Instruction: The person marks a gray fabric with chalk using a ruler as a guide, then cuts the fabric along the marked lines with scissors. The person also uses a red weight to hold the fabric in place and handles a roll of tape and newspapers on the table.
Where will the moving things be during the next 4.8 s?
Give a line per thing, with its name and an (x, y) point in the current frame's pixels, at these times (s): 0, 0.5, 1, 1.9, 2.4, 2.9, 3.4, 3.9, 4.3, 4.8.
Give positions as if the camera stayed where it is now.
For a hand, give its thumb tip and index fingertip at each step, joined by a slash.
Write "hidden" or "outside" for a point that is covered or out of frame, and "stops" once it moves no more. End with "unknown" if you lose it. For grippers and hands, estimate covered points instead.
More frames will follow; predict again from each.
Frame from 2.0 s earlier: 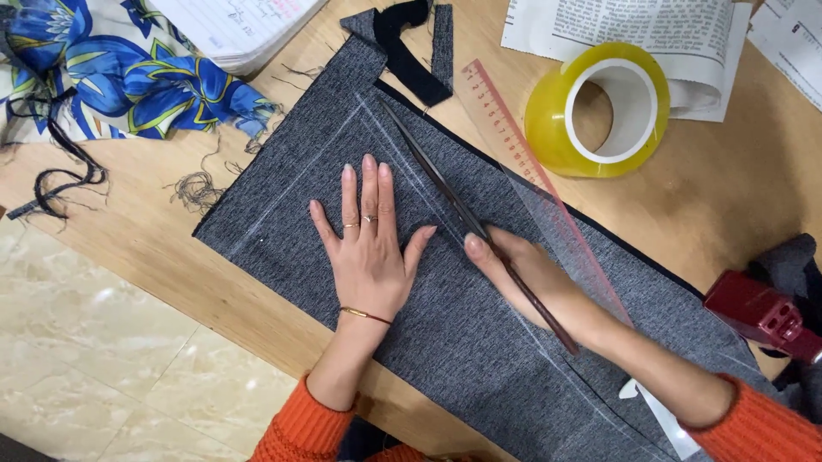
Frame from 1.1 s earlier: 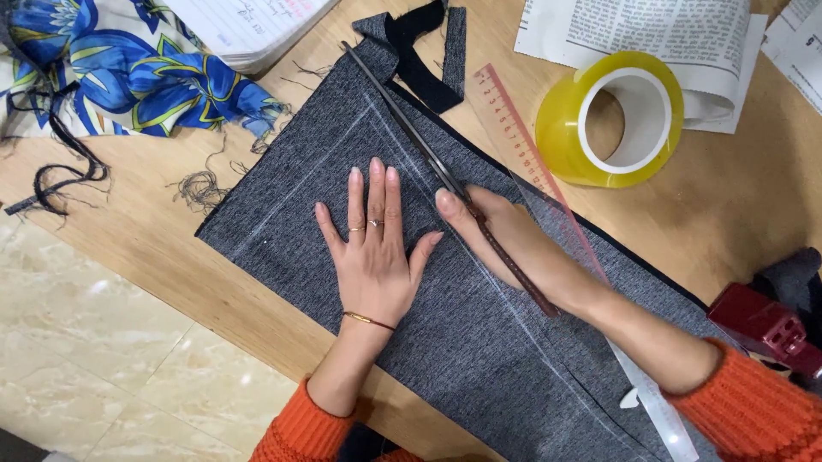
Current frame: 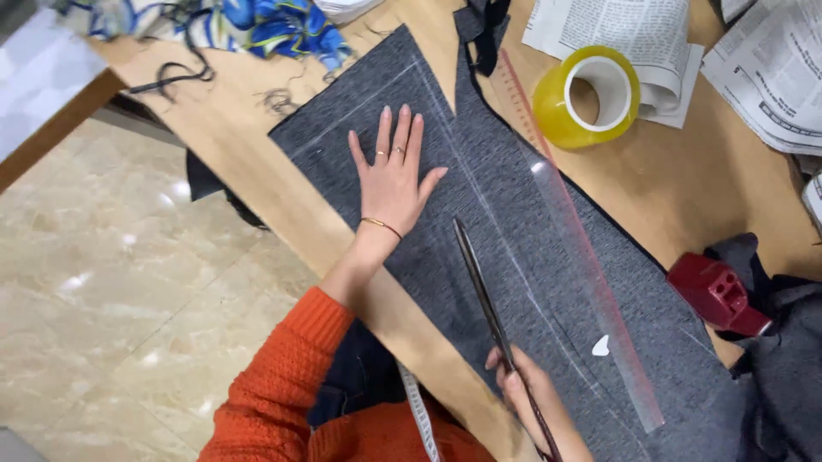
large tailor's scissors with dark red handles: (503, 346) (326, 316) (228, 234) (199, 173) (201, 175) (238, 167) (254, 147) (261, 140) (274, 124) (286, 112)
chalk-marked gray fabric panel: (443, 263) (435, 239) (435, 239) (431, 234) (436, 243) (442, 247) (444, 248) (448, 251) (453, 259) (457, 259)
thin gray fabric edge strip: hidden hidden hidden hidden hidden (293, 118) (299, 112) (324, 85) (339, 83) (341, 75)
left hand: (446, 167)/(418, 117) (311, 120)/(312, 77) (270, 105)/(276, 118) (278, 125)/(266, 130) (278, 126)/(269, 131) (276, 128)/(275, 136) (270, 131)/(269, 136) (327, 97)/(325, 86) (332, 90)/(326, 93) (331, 80)/(324, 93)
right hand: (512, 375)/(487, 369) (315, 335)/(315, 307) (218, 247)/(208, 234) (172, 175)/(163, 173) (180, 176)/(150, 196) (229, 168)/(196, 172) (248, 146)/(212, 156) (256, 136)/(220, 153) (270, 118)/(233, 139) (282, 105)/(245, 130)

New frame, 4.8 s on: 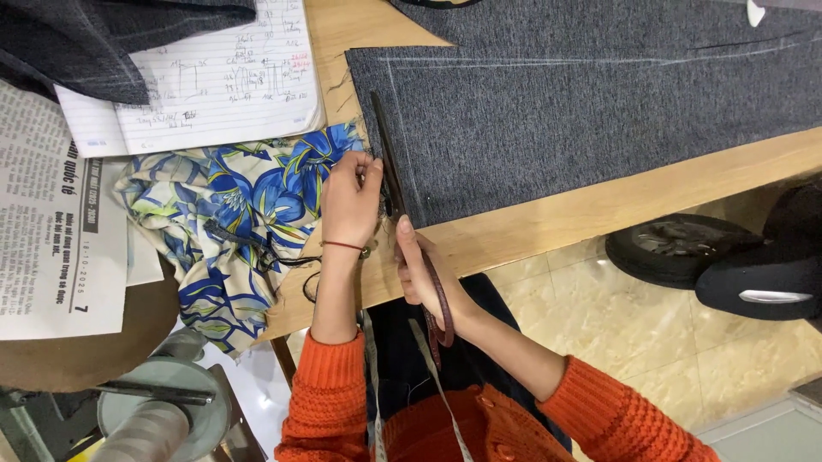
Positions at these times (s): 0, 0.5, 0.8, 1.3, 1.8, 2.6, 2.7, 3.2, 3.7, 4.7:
large tailor's scissors with dark red handles: (402, 216) (395, 187) (393, 178) (391, 163) (394, 160) (552, 208) (600, 209) outside outside outside
chalk-marked gray fabric panel: (597, 122) (593, 123) (592, 121) (592, 121) (598, 117) (612, 130) (612, 130) (639, 124) (639, 114) (664, 119)
thin gray fabric edge strip: (371, 148) (370, 141) (371, 139) (369, 139) (372, 139) (416, 113) (426, 129) hidden hidden hidden
left hand: (371, 160)/(377, 173) (372, 160)/(375, 169) (376, 161)/(377, 169) (376, 161)/(377, 169) (381, 159)/(379, 168) (441, 163)/(408, 157) (515, 166)/(497, 145) (795, 127)/(794, 81) (801, 122)/(805, 66) (819, 85)/(762, 80)
right hand: (400, 216)/(399, 258) (392, 186)/(390, 229) (389, 175)/(386, 219) (385, 160)/(388, 207) (391, 157)/(387, 204) (554, 220)/(559, 252) (612, 236)/(591, 241) outside outside outside

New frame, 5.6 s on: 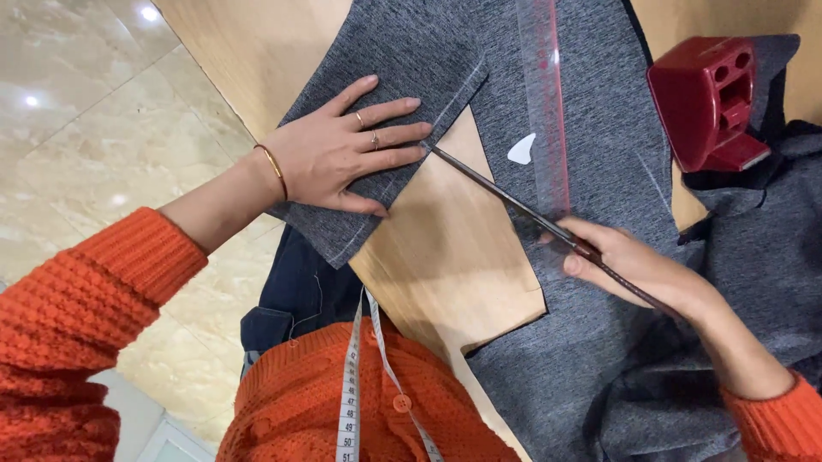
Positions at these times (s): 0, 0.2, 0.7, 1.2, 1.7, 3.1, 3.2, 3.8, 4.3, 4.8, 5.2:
large tailor's scissors with dark red handles: (565, 236) (567, 231) (566, 229) (520, 266) (510, 265) (512, 302) (514, 295) (488, 282) (551, 315) (606, 338) (605, 333)
chalk-marked gray fabric panel: (398, 64) (398, 66) (397, 66) (397, 68) (401, 66) (385, 87) (383, 87) (382, 89) (372, 94) (403, 106) outside
left hand: (385, 217)/(424, 151) (385, 218)/(422, 151) (385, 218)/(424, 151) (388, 218)/(428, 148) (389, 217)/(427, 147) (404, 179)/(394, 182) (400, 178)/(390, 181) (389, 179)/(412, 171) (418, 210)/(435, 175) (437, 128)/(464, 105) outside
right hand: (557, 264)/(541, 244) (558, 262)/(558, 247) (558, 245)/(558, 242) (525, 284)/(517, 301) (502, 283)/(494, 254) (533, 324)/(483, 305) (532, 313)/(488, 302) (492, 299)/(473, 305) (536, 345)/(535, 327) (570, 368)/(615, 355) (382, 256)/(426, 254)

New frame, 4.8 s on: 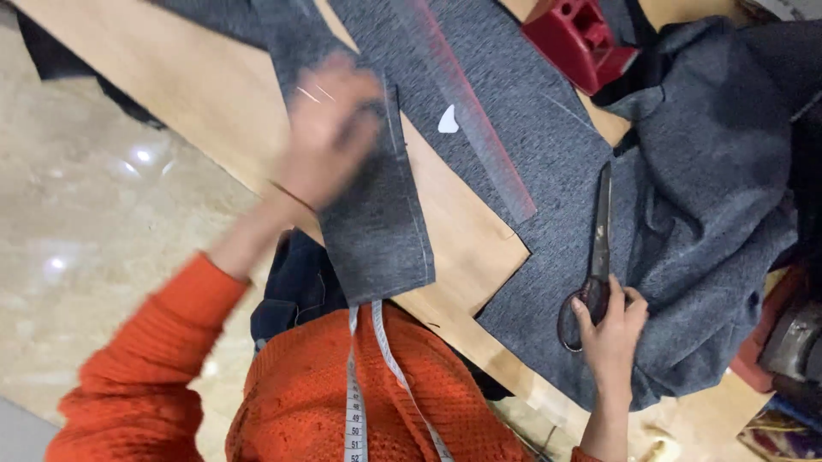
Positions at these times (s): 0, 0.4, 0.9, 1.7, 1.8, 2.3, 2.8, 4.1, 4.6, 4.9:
chalk-marked gray fabric panel: (340, 115) outside outside outside outside outside outside outside outside outside
clear ruler with red markings: (450, 83) (450, 83) outside outside stops
white tailor's chalk: (448, 121) (448, 121) (448, 121) (320, 117) (320, 118) (320, 113) (303, 133) (331, 114) (335, 120) (331, 129)
left hand: (369, 121)/(379, 94) outside outside (297, 102)/(323, 72) (297, 101)/(324, 69) (298, 92)/(330, 59) (298, 79)/(335, 67) (290, 117)/(332, 64) (293, 104)/(313, 89) (297, 108)/(328, 80)
right hand: (579, 302)/(613, 276) (370, 246)/(407, 234) (499, 216)/(511, 209) (315, 114)/(321, 105) (315, 112)/(319, 108) (314, 107)/(321, 104) (302, 127)/(303, 131) (321, 99)/(323, 103) (329, 101)/(330, 102) (319, 112)/(321, 120)

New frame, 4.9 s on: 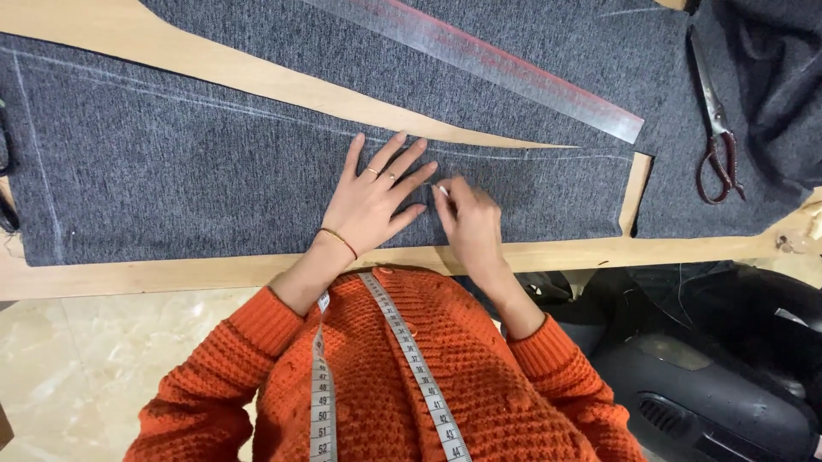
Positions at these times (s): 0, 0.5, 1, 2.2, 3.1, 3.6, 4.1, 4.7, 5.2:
chalk-marked gray fabric panel: (302, 190) (302, 188) (306, 190) (350, 195) stops
clear ruler with red markings: (450, 45) (450, 45) (450, 45) (484, 55) (330, 178) (344, 186) (341, 181) (334, 170) (323, 161)
white tailor's chalk: (443, 190) (514, 195) (525, 199) (579, 130) (530, 183) (557, 145) (527, 161) (499, 159) (463, 155)
left hand: (426, 203)/(435, 165) (421, 212)/(424, 180) (422, 218)/(414, 183) (451, 221)/(451, 203) (323, 168)/(325, 154) (302, 190)/(297, 191) (290, 183)/(274, 181) (291, 166)/(275, 172) (290, 155)/(272, 159)
right hand: (438, 191)/(442, 194) (512, 194)/(517, 191) (562, 194)/(583, 180) (570, 140)/(583, 139) (524, 189)/(528, 184) (557, 150)/(557, 146) (532, 167)/(538, 166) (506, 164)/(510, 164) (471, 159)/(477, 163)

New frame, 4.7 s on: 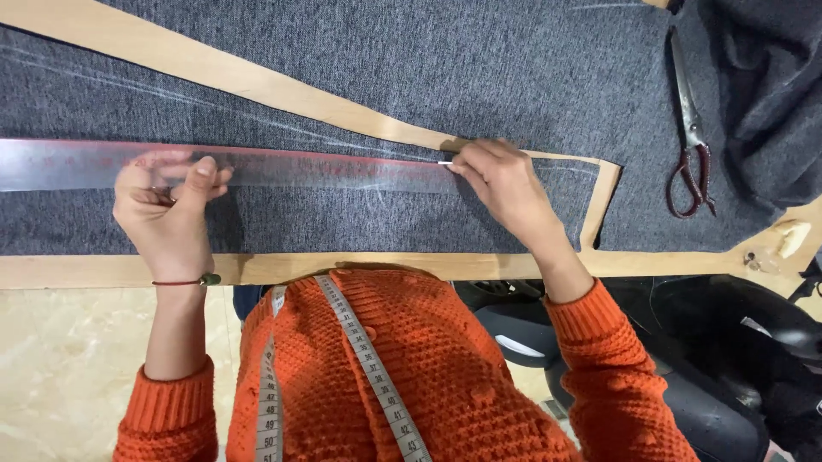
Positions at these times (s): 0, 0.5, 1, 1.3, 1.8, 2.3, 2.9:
chalk-marked gray fabric panel: (270, 199) (270, 199) (270, 199) (270, 199) (270, 199) (245, 193) (176, 218)
clear ruler with red markings: (250, 167) (240, 155) (234, 149) (237, 143) (255, 196) (424, 29) (318, 14)
white tailor's chalk: (446, 163) (403, 157) (371, 152) (326, 141) (386, 244) (441, 74) (416, 103)
left hand: (207, 157)/(188, 163) (207, 144)/(185, 148) (212, 134)/(194, 144) (214, 131)/(192, 140) (227, 185)/(210, 182) (293, 210)/(279, 180) (17, 210)/outside
right hand: (456, 168)/(460, 168) (415, 162)/(421, 166) (379, 155)/(393, 163) (332, 150)/(336, 149) (387, 245)/(394, 238) (447, 73)/(459, 61) (497, 187)/(524, 160)

